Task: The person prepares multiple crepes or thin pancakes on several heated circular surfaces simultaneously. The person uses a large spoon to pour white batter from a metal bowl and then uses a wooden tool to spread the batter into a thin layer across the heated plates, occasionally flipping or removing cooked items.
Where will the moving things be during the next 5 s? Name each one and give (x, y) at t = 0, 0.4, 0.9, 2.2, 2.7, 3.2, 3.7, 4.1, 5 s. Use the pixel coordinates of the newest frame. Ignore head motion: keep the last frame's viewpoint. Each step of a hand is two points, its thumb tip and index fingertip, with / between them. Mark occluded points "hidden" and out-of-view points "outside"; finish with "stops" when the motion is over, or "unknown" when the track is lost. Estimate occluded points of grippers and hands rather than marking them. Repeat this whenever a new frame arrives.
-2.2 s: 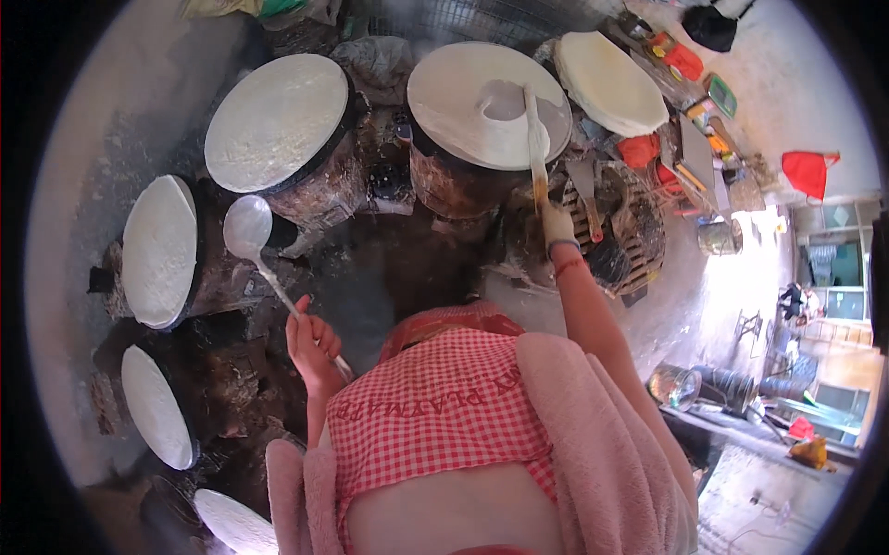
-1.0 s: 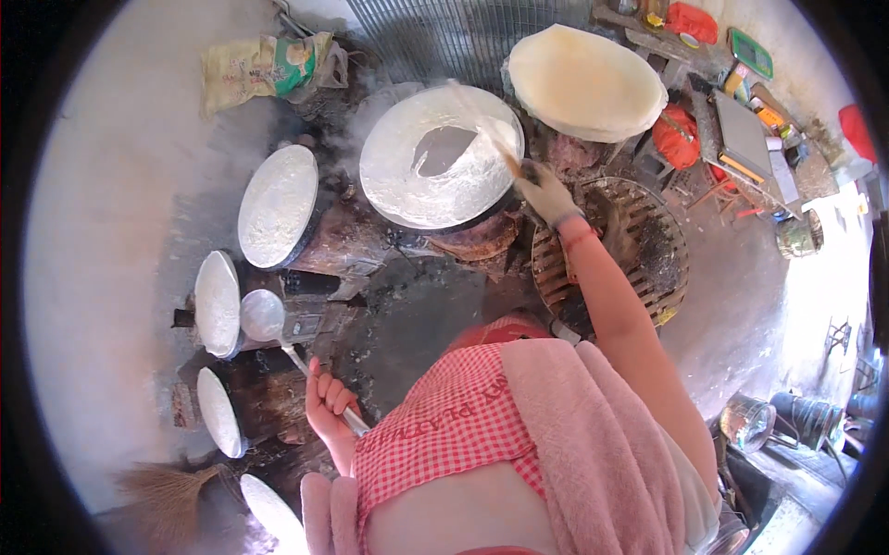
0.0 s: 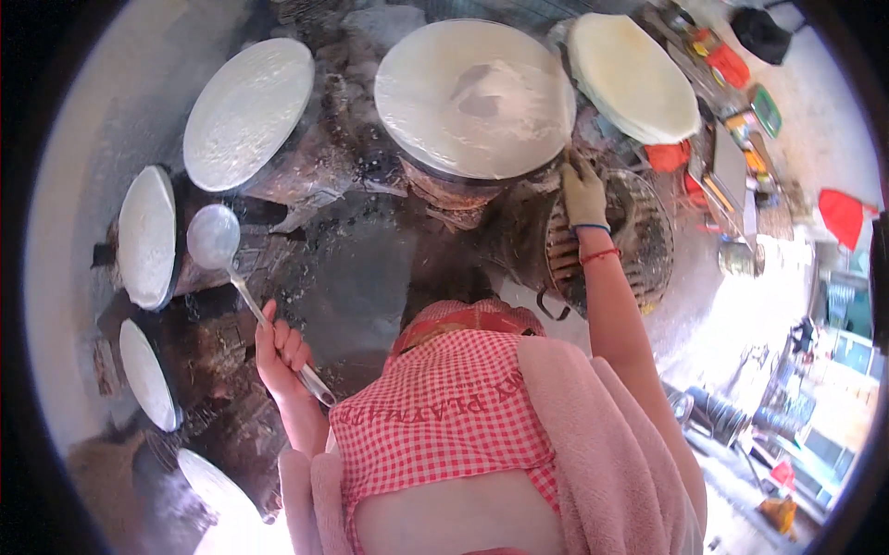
long metal ladle: (238, 282) (298, 243) (395, 192) (381, 225) (332, 196) (203, 369) (208, 448) (213, 466) (219, 475)
flat wooden batter spreader: (568, 118) (541, 93) (558, 79) (480, 147) (531, 122) (362, 220) (138, 289) (150, 377) (154, 382)
left hand: (263, 326)/(272, 304) (321, 293)/(335, 269) (402, 252)/(421, 231) (397, 222)/(405, 225) (336, 246)/(366, 227) (239, 406)/(240, 383) (229, 460)/(223, 449) (233, 478)/(222, 465) (241, 488)/(230, 475)
right hand: (548, 162)/(551, 147) (552, 140)/(547, 122) (574, 119)/(568, 97) (474, 217)/(475, 199) (534, 185)/(533, 166) (428, 261)/(419, 238) (181, 303)/(190, 300) (165, 354)/(159, 359) (170, 366)/(166, 364)

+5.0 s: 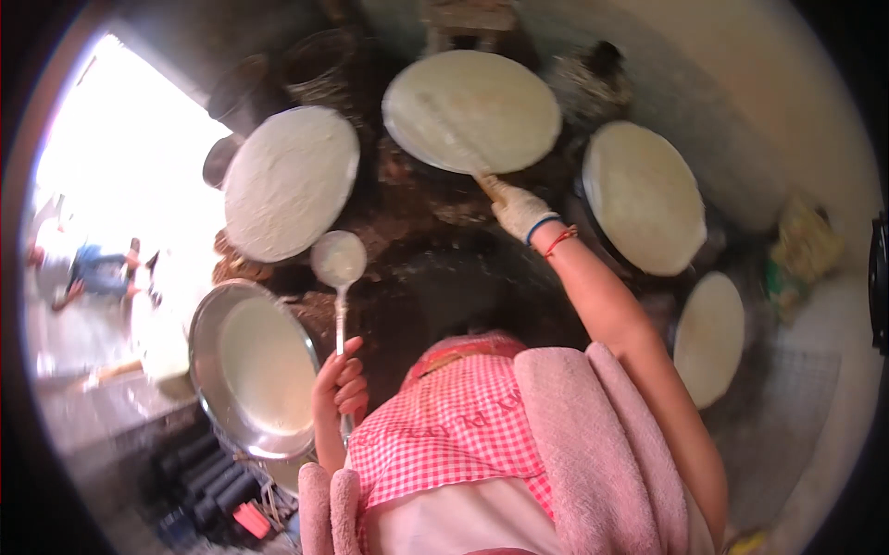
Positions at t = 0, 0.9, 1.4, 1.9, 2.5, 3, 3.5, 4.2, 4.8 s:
long metal ladle: (342, 305) (370, 282) (423, 272) (362, 357) (572, 455) (662, 499) (596, 514) (264, 464) (268, 473)
flat wooden batter spreader: (461, 147) (659, 127) (802, 207) (786, 358) (686, 549) outside outside (349, 358) (305, 340)
large thin round crepe: (645, 197) (667, 198) (736, 199) (696, 302) (734, 502) outside outside hidden hidden
left hand: (338, 359)/(355, 341) (355, 347)/(383, 323) (395, 333)/(432, 313) (364, 381)/(377, 377) (543, 459)/(562, 464) (642, 521)/(648, 513) (554, 538)/(583, 528) (271, 474)/(275, 467) (268, 482)/(270, 473)
right hand: (492, 204)/(486, 182) (636, 193)/(634, 189) (764, 219)/(757, 229) (782, 352)/(777, 334) outside outside outside (410, 412)/(395, 387) (368, 384)/(355, 357)

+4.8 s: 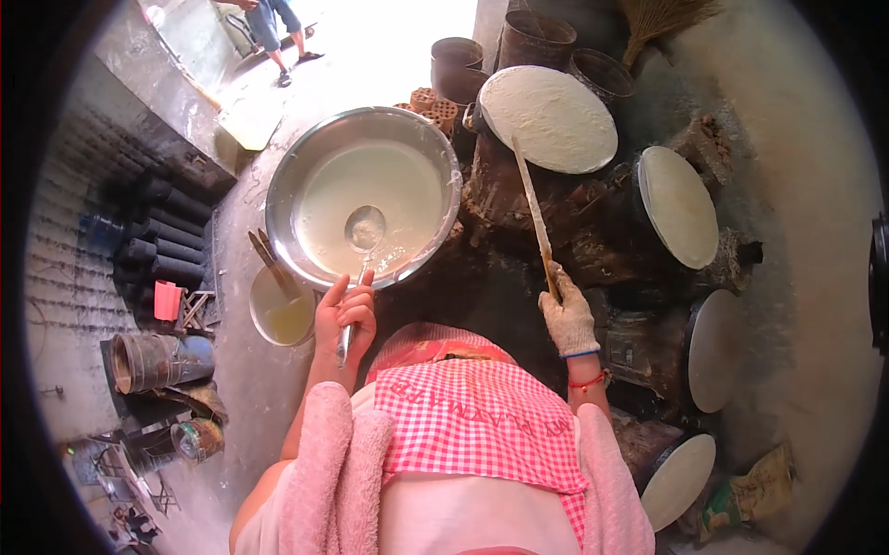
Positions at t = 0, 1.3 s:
long metal ladle: (361, 268) (364, 229)
flat wooden batter spreader: (536, 218) (394, 214)
left hand: (344, 275)/(368, 269) (365, 247)/(368, 257)
right hand: (547, 292)/(554, 267) (433, 245)/(430, 234)

